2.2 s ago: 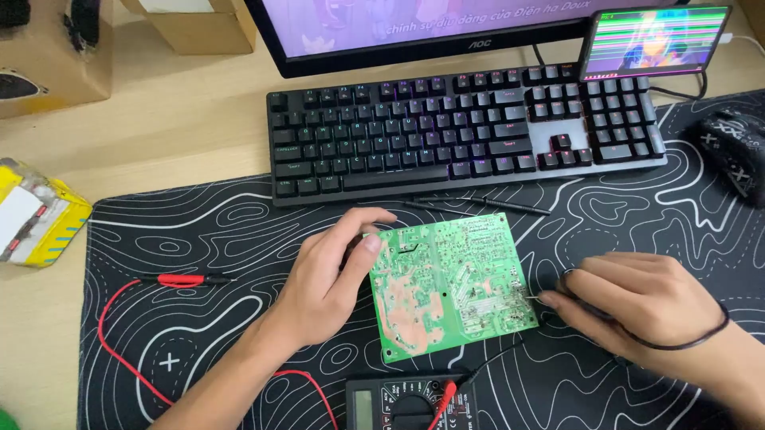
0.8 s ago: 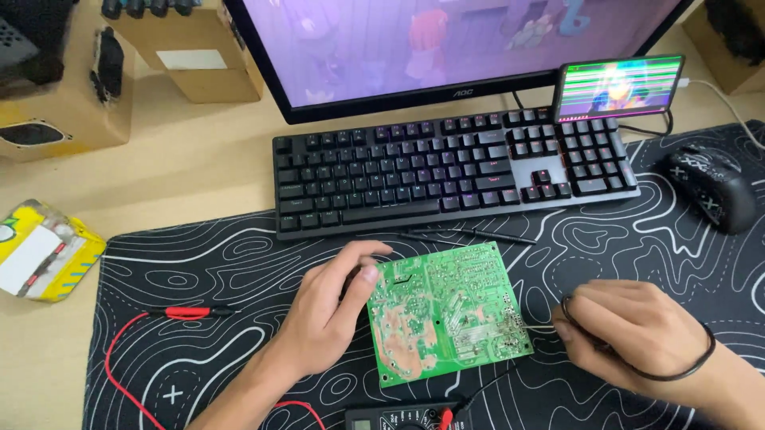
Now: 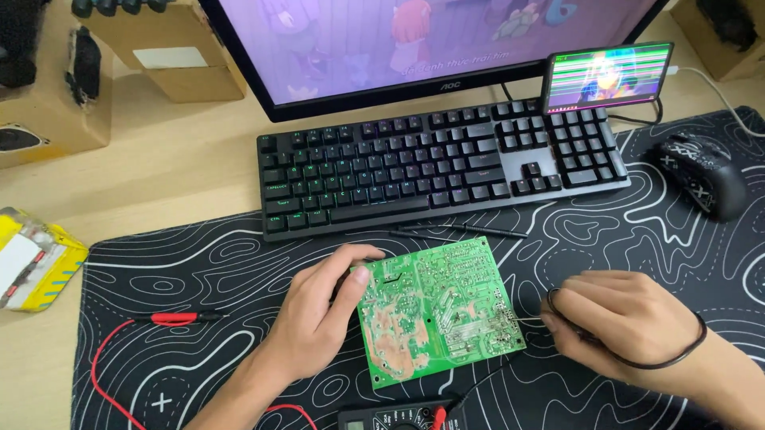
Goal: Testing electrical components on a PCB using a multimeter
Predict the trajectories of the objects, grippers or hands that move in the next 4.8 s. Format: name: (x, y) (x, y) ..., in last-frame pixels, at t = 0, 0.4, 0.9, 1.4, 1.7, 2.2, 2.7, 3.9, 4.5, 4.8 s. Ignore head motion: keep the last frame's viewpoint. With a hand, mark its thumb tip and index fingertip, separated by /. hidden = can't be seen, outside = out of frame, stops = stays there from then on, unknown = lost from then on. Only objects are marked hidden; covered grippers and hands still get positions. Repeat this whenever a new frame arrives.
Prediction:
left hand: (362, 270)/(383, 257) (364, 271)/(385, 264) (359, 269)/(382, 257) (351, 269)/(382, 261) (350, 272)/(378, 259) (355, 272)/(379, 258) (355, 270)/(380, 258) (357, 264)/(369, 266) stops
right hand: (545, 316)/(572, 328) (539, 321)/(556, 326) (531, 330)/(547, 323) (532, 323)/(557, 327) (539, 323)/(570, 331) (538, 322)/(571, 330) (539, 324)/(571, 332) (537, 322)/(583, 337) (541, 320)/(576, 331) (537, 321)/(576, 331)

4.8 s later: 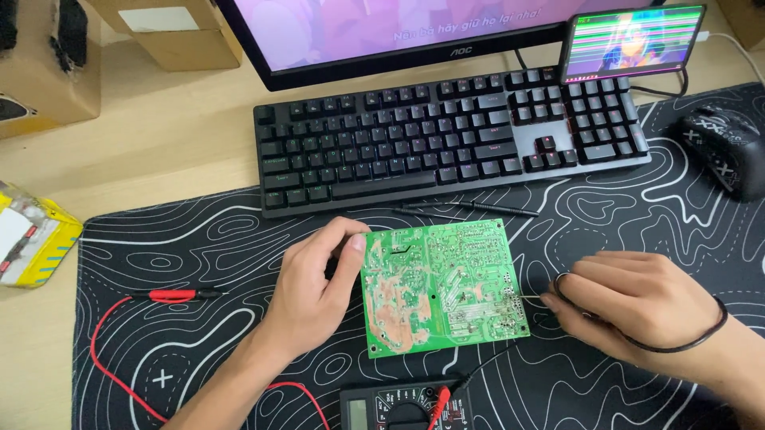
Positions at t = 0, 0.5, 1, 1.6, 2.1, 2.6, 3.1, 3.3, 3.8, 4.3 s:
left hand: (360, 240)/(372, 247) (360, 241)/(371, 246) (358, 241)/(372, 244) (366, 262)/(372, 239) (388, 318)/(386, 219) (397, 329)/(392, 222) (399, 329)/(394, 222) (399, 328)/(394, 223) (400, 329)/(395, 223) (404, 334)/(396, 224)
right hand: (546, 301)/(587, 311) (553, 302)/(579, 307) (556, 302)/(574, 304) (560, 300)/(581, 300) (559, 302)/(575, 304) stops

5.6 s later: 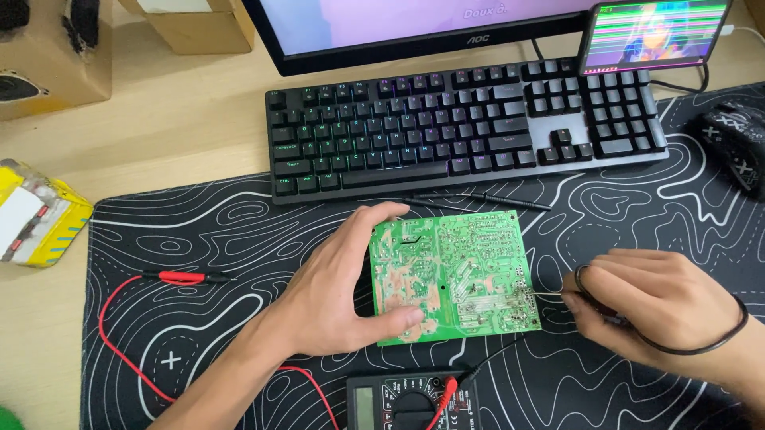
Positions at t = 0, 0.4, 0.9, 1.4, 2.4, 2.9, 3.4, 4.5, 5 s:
black multimeter probe: (591, 301) (591, 300) (592, 299) (592, 300) (640, 200) (631, 179) (642, 213) (590, 278) (587, 282)
left hand: (417, 315)/(406, 211) (416, 317)/(405, 211) (421, 329)/(406, 211) (419, 334)/(410, 214) stops
right hand: (568, 297)/(590, 302) (570, 300)/(583, 301) (571, 296)/(588, 301) (571, 299)/(586, 303) (621, 187)/(605, 200) (612, 167)/(609, 188) (618, 202)/(605, 208) (553, 280)/(564, 281) (549, 283)/(558, 284)

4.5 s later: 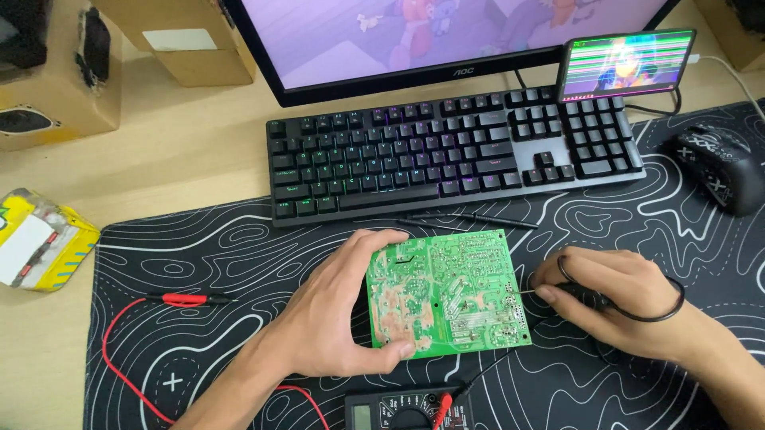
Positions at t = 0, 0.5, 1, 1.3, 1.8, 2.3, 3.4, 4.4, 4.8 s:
right hand: (542, 295)/(552, 296) (538, 299)/(547, 300) (536, 302)/(541, 302) (537, 301)/(547, 302) (538, 303)/(548, 302) (537, 304)/(547, 301) (540, 302)/(551, 303) (550, 297)/(571, 306) (552, 296)/(566, 302)

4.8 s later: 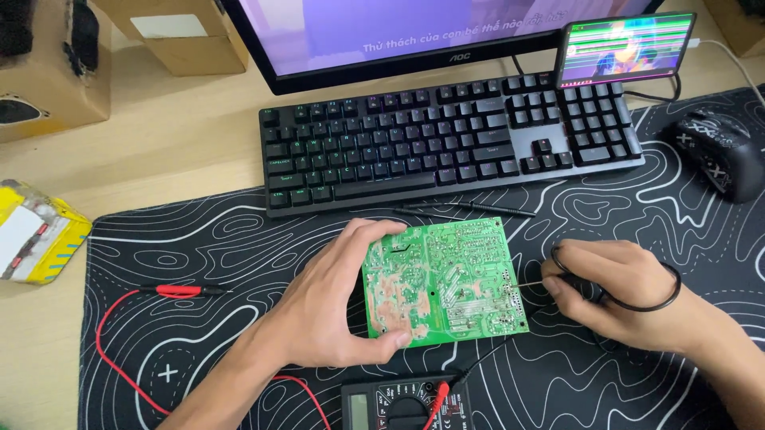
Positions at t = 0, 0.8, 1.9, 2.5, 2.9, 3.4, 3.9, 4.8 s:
black multimeter probe: (574, 283) (572, 285) (577, 295) (574, 299) (572, 296) (575, 292) stops
left hand: (406, 342)/(403, 230) (408, 341)/(403, 229) (407, 340)/(402, 227) (406, 340)/(404, 227) (407, 349)/(403, 228) (409, 363)/(401, 225) (411, 355)/(397, 221) (412, 355)/(398, 222)
right hand: (549, 285)/(564, 291) (547, 287)/(554, 289) (550, 291)/(572, 300) (536, 298)/(568, 298) (537, 299)/(567, 302) (547, 297)/(552, 296) (553, 290)/(566, 296) (551, 291)/(567, 297)

